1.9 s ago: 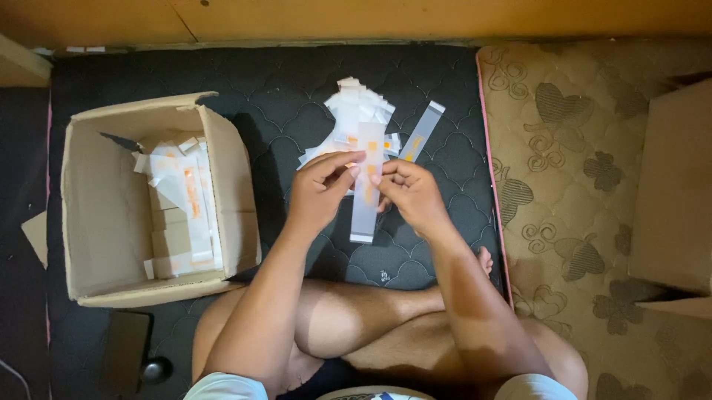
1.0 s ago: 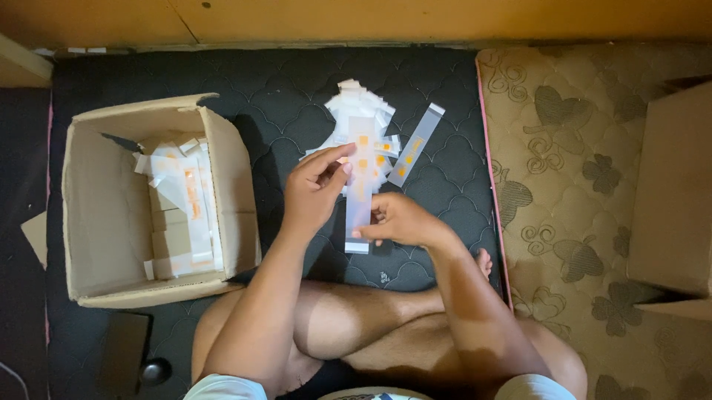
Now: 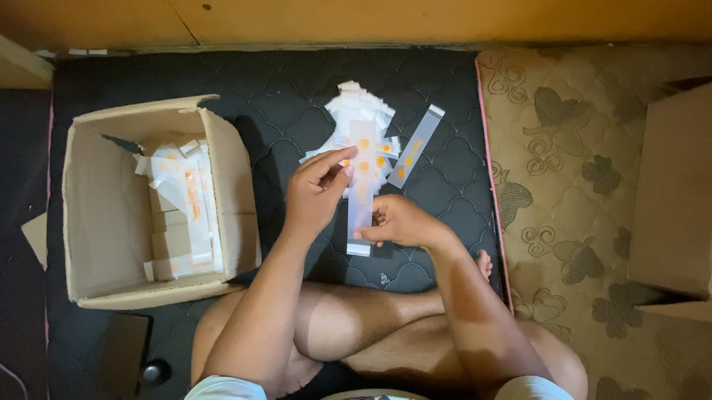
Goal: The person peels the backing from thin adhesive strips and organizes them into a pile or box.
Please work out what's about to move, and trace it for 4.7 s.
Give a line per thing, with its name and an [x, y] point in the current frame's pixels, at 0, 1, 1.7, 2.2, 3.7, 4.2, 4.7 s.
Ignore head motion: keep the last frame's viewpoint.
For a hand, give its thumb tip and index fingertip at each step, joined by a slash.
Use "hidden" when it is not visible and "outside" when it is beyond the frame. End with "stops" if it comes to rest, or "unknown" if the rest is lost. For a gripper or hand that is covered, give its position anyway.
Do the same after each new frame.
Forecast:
translucent strip with orange print: [360, 187] [399, 155] [381, 159] [380, 160] [380, 161] [379, 159] [376, 151]
left hand: [348, 171]/[352, 148] [345, 177]/[345, 167] [325, 159]/[327, 153] [322, 157]/[324, 151] [322, 159]/[325, 153] [323, 157]/[325, 150] [318, 153]/[320, 147]
right hand: [363, 236]/[356, 227] [412, 159]/[412, 153] [429, 157]/[427, 159] [427, 161]/[426, 164] [428, 162]/[427, 165] [428, 159]/[426, 161] [425, 153]/[426, 148]

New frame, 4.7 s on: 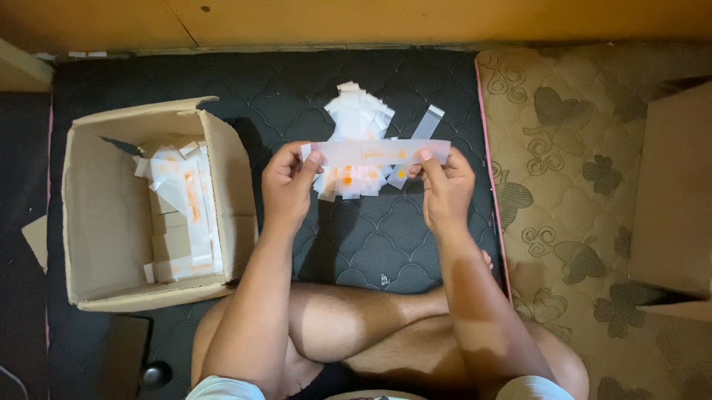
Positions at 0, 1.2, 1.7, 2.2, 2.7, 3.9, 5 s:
translucent strip with orange print: [376, 152] [371, 151] [361, 152] [348, 160] [349, 161] [354, 170] [359, 142]
left hand: [317, 154]/[319, 147] [315, 154]/[296, 127] [295, 147]/[295, 142] [274, 149]/[272, 148] [273, 150]/[272, 150] [352, 101]/[348, 99] [363, 88]/[361, 79]
right hand: [425, 153]/[426, 149] [428, 151]/[439, 133] [431, 152]/[427, 148] [421, 159]/[422, 160] [425, 160]/[425, 161] [368, 253]/[359, 246] [365, 213]/[362, 213]

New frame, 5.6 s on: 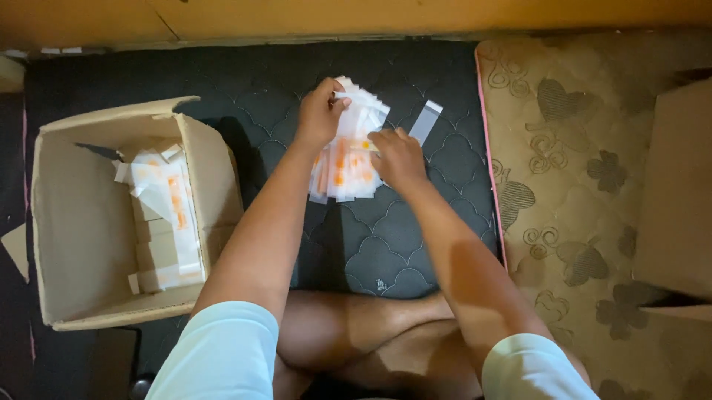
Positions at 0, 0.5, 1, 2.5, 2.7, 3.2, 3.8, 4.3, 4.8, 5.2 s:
translucent strip with orange print: [358, 143] [390, 124] [365, 139] [356, 144] stops
translucent strip with orange print: hidden hidden hidden hidden hidden hidden [119, 212] [275, 169] [363, 170] [358, 163]
left hand: [349, 101]/[343, 94] [339, 96]/[337, 92] [348, 104]/[345, 97] [138, 229]/[131, 230] [155, 233]/[150, 232] [168, 223]/[172, 227] [119, 235]/[123, 221] [204, 177]/[198, 170] [308, 162]/[312, 164] [304, 155]/[308, 161]
right hand: [373, 155]/[369, 136] [418, 136]/[408, 128] [395, 137]/[379, 138] [117, 211]/[102, 201] [138, 181]/[137, 189] [158, 205]/[149, 203] [97, 190]/[104, 191] [330, 170]/[331, 156] [419, 167]/[417, 160] [418, 155]/[415, 149]

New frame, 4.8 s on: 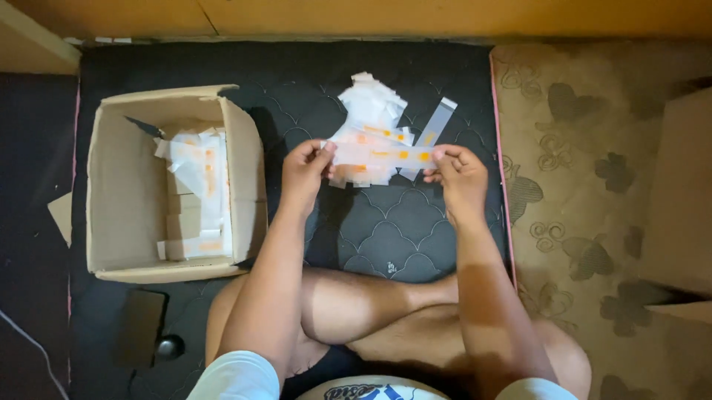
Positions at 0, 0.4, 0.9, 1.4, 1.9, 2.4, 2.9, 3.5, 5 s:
translucent strip with orange print: [384, 154] [379, 147] [376, 149] [405, 166] [401, 160] [387, 151] [391, 151] [394, 149] [382, 172]
left hand: [332, 143]/[335, 147] [328, 137]/[332, 143] [325, 137]/[329, 144] [361, 158]/[364, 161] [351, 150]/[354, 153] [330, 143]/[334, 145] [333, 144]/[338, 146] [342, 150]/[343, 144] [375, 159]/[375, 161]
right hand: [438, 154]/[436, 148] [438, 142]/[435, 137] [438, 140]/[433, 136] [367, 173]/[372, 160] [406, 155]/[399, 150] [443, 147]/[427, 137] [449, 146]/[430, 136] [453, 145]/[435, 136] [377, 178]/[374, 173]

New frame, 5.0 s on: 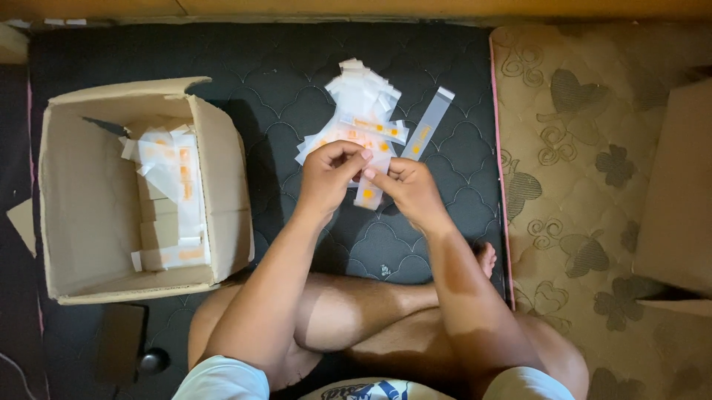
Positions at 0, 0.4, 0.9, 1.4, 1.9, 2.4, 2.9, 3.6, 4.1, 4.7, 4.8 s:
translucent strip with orange print: [375, 169] [349, 189] [349, 194] [401, 132] [402, 127] [432, 164] [402, 147] [389, 134] [391, 130] [394, 133] [395, 134]
left hand: [368, 155]/[367, 157] [342, 136]/[342, 135] [338, 135]/[338, 134] [332, 141]/[326, 124] [356, 156]/[351, 145] [376, 162]/[378, 151] [330, 140]/[333, 137] [318, 130]/[320, 125] [318, 132]/[326, 128] [326, 138]/[324, 130] [327, 138]/[325, 129]
right hand: [370, 175]/[366, 169] [349, 223]/[343, 214] [351, 229]/[345, 221] [496, 135]/[442, 130] [425, 153]/[412, 161] [382, 158]/[385, 139] [430, 143]/[416, 128] [451, 132]/[448, 127] [475, 132]/[454, 125] [449, 137]/[459, 128] [451, 136]/[459, 130]

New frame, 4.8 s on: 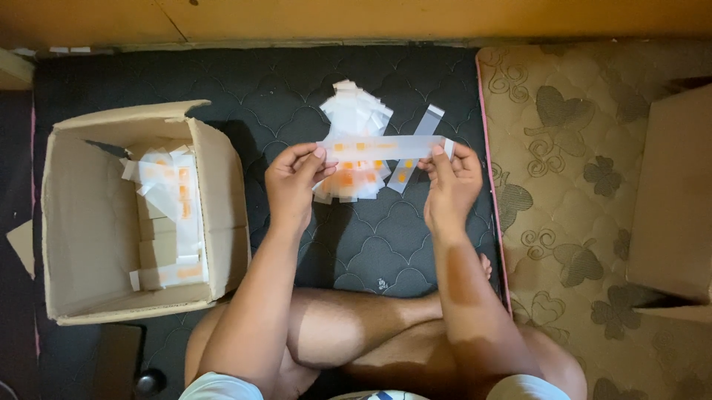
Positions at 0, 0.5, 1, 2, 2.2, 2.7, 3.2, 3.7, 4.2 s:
translucent strip with orange print: [385, 148] [380, 166] [410, 180] [392, 157] [392, 157] [403, 154] [366, 192] [364, 204] [341, 190]
left hand: [319, 153]/[317, 145] [342, 164]/[340, 157] [365, 175]/[364, 170] [321, 155]/[318, 149] [322, 156]/[319, 149] [342, 168]/[338, 162] [359, 172]/[359, 166] [355, 169]/[358, 169] [326, 146]/[328, 145]
right hand: [438, 149]/[446, 143] [413, 161]/[412, 142] [361, 176]/[368, 159] [449, 147]/[436, 134] [449, 148]/[436, 135] [437, 151]/[433, 142] [371, 183]/[368, 184] [362, 184]/[359, 186] [343, 236]/[336, 224]

